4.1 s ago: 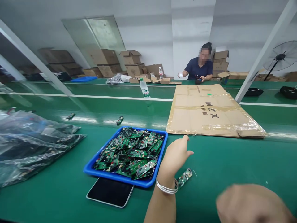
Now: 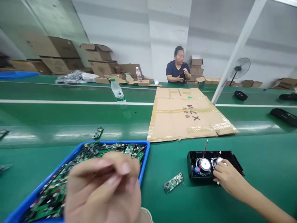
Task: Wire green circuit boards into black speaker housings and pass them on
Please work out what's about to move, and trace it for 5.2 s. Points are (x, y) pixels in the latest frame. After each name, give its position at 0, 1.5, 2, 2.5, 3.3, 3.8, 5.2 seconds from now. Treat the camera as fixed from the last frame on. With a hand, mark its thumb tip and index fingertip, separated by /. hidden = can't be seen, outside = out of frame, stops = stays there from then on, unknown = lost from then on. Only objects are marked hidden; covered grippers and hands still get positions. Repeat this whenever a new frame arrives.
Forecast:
green circuit board: (174, 183) (195, 145) (196, 158) (196, 159) (197, 164) (195, 158) (202, 163)
black speaker housing: (213, 166) (221, 162) stops
left hand: (133, 161)/(125, 158) (198, 155)/(193, 146) (202, 163)/(196, 145) (200, 151)/(198, 147) (204, 158)/(202, 154) (204, 164)/(200, 149) (206, 165)/(204, 160)
right hand: (216, 172)/(218, 179) (209, 148)/(205, 149) (204, 155)/(203, 160) (204, 156)/(199, 157) (204, 159)/(202, 164) (200, 158)/(200, 162) (217, 166)/(213, 168)

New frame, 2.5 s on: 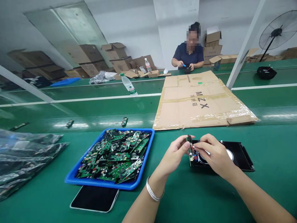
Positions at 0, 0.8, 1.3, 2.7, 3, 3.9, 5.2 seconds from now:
green circuit board: (190, 149) (191, 155) (191, 148) (201, 153) (203, 156) (207, 158) (203, 154)
left hand: (192, 142)/(195, 137) (197, 150)/(198, 145) (198, 155)/(196, 140) (204, 156)/(203, 150) (206, 158)/(206, 151) (207, 160)/(212, 157) (204, 157)/(204, 149)
right hand: (198, 147)/(194, 148) (198, 151)/(195, 155) (194, 149)/(195, 153) (217, 159)/(213, 159) (213, 160)/(211, 164) (213, 161)/(210, 158) (215, 161)/(213, 162)

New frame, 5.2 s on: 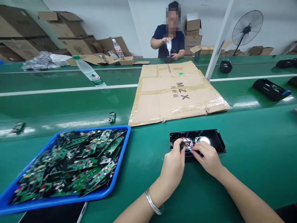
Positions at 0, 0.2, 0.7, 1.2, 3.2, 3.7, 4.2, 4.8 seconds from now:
green circuit board: (182, 146) (185, 146) (187, 148) (187, 149) hidden hidden hidden hidden
green circuit board: (112, 117) (112, 117) (112, 117) (112, 117) hidden hidden (143, 101) (141, 107)
left hand: (183, 149)/(184, 140) (185, 150)/(187, 141) (187, 151)/(191, 143) (187, 152)/(192, 147) (131, 104)/(126, 102) unknown
right hand: (193, 150)/(192, 152) (193, 150)/(191, 152) (193, 151)/(191, 154) (194, 149)/(192, 145) (227, 148)/(225, 144) (223, 148)/(221, 144) (225, 147)/(222, 144) (184, 109)/(182, 106)

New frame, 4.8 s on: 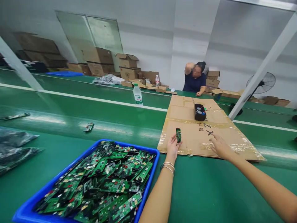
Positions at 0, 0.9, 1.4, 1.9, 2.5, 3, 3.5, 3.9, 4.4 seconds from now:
green circuit board: (179, 135) (170, 135) (171, 135) (175, 137) (195, 142) (242, 193) (242, 194) (261, 212) (264, 214)
black speaker housing: (200, 112) (198, 114) (199, 141) (215, 176) (247, 215) (239, 212) stops
left hand: (178, 138)/(176, 135) (169, 135)/(174, 135) (169, 135)/(173, 135) (174, 135)/(175, 135) (193, 137)/(192, 138) (224, 185)/(221, 177) (225, 195)/(216, 181) (232, 199)/(222, 195) (235, 208)/(236, 197)
right hand: (213, 145)/(210, 142) (197, 124)/(200, 123) (216, 142)/(209, 140) (212, 184)/(216, 188) outside outside/(233, 218) (241, 221)/(237, 211) (241, 222)/(239, 221) (242, 222)/outside

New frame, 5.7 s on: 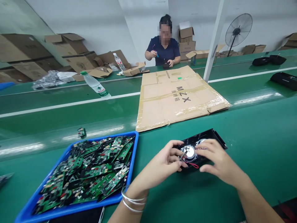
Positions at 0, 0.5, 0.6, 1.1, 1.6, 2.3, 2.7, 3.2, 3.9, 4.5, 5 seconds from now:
green circuit board: (182, 156) (192, 189) (194, 194) (189, 160) (187, 155) (190, 158) (193, 156) (193, 164) (190, 163) (190, 156) (189, 154)
left hand: (184, 163)/(185, 147) (193, 193)/(200, 170) (194, 191)/(204, 172) (190, 162)/(191, 150) (186, 157)/(188, 140) (187, 160)/(194, 142) (189, 159)/(196, 145) (188, 164)/(205, 156) (188, 167)/(198, 153) (188, 158)/(191, 148) (188, 156)/(191, 146)
right hand: (199, 167)/(196, 155) (206, 163)/(208, 165) (207, 168)/(208, 170) (213, 158)/(211, 161) (197, 154)/(195, 156) (195, 159)/(192, 163) (195, 159)/(194, 164) (195, 161)/(196, 163) (203, 157)/(195, 152) (202, 147)/(204, 147) (198, 157)/(193, 159)

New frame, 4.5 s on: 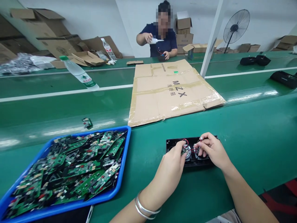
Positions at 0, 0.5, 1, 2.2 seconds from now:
green circuit board: (185, 152) (184, 150) (185, 150) (190, 156)
left hand: (183, 153)/(186, 143) (183, 152)/(186, 142) (184, 153)/(187, 142) (186, 156)/(197, 152)
right hand: (197, 142)/(199, 142) (193, 153)/(188, 154) (192, 153)/(189, 155) (191, 156)/(190, 158)

